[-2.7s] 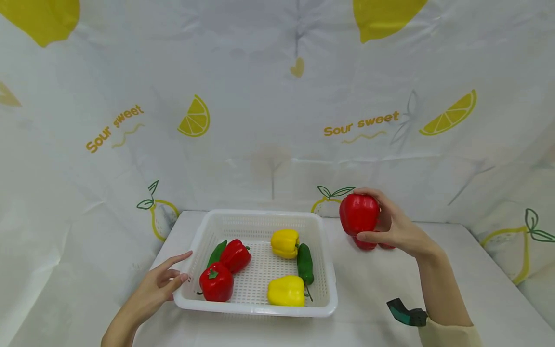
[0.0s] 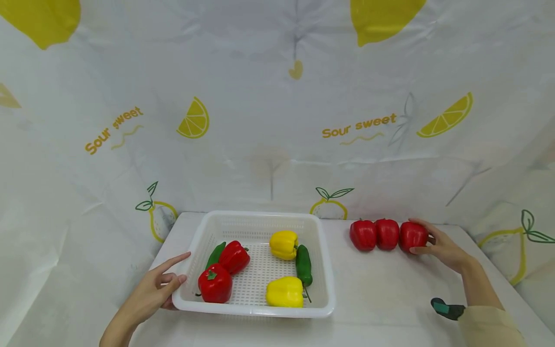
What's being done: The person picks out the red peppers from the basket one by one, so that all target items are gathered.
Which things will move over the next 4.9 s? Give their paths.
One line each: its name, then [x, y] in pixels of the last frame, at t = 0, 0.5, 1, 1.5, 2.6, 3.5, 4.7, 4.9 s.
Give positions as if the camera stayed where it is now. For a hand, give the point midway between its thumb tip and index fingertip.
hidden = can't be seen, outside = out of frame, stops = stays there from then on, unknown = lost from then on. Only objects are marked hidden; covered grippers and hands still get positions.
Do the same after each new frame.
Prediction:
right hand: [417, 235] [419, 234] [422, 220] [396, 210] [323, 208] [258, 227] [236, 257] [236, 260]

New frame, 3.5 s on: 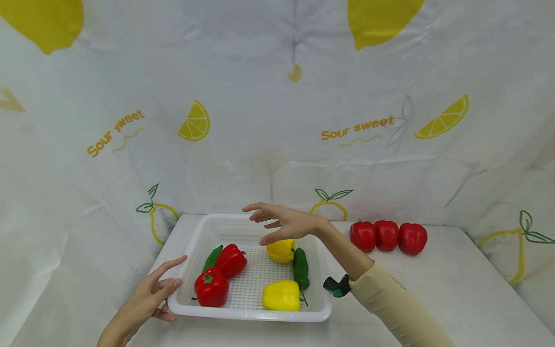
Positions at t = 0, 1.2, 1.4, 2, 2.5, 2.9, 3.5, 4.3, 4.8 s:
red bell pepper: [231, 260] [230, 260] [230, 260] [233, 266] [236, 270] [241, 266] [247, 249] [262, 225] [284, 216]
right hand: [258, 228] [236, 258] [236, 261] [239, 267] [242, 269] [246, 264] [254, 247] [269, 221] [294, 213]

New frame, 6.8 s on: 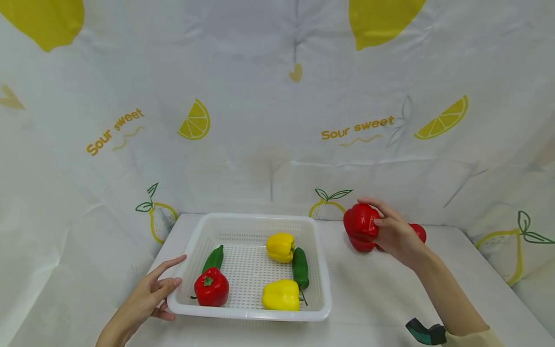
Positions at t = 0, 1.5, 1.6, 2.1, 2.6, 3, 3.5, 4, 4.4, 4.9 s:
red bell pepper: [362, 223] [374, 255] [374, 256] stops
left hand: [189, 269] [189, 269] [189, 269] [189, 269] [188, 269] [188, 270] [188, 271] [186, 248] [182, 231] [189, 249]
right hand: [373, 215] [378, 257] [379, 258] [377, 264] [378, 265] [378, 265] [383, 262] [412, 231] [415, 225] [375, 226]

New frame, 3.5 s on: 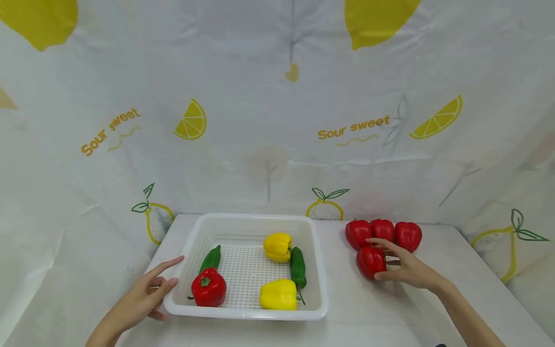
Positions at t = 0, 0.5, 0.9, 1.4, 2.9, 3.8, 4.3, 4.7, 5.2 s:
red bell pepper: [208, 288] [208, 288] [208, 288] [208, 288] [208, 288] [212, 288] [219, 281] [227, 259] [252, 235]
left hand: [186, 272] [183, 249] [179, 231] [186, 250] [189, 268] stops
right hand: [380, 260] [408, 230] [411, 224] [372, 225] [213, 268] [214, 290] [221, 280] [230, 255] [257, 231]

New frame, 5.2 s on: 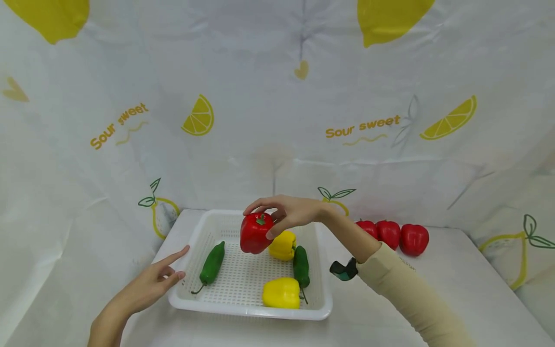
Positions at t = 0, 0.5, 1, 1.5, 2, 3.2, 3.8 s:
red bell pepper: [257, 233] [284, 215] [307, 212] [337, 222] [365, 230] [408, 250] [408, 262]
right hand: [262, 229] [290, 207] [318, 199] [348, 210] [375, 218] [414, 251] [413, 264]

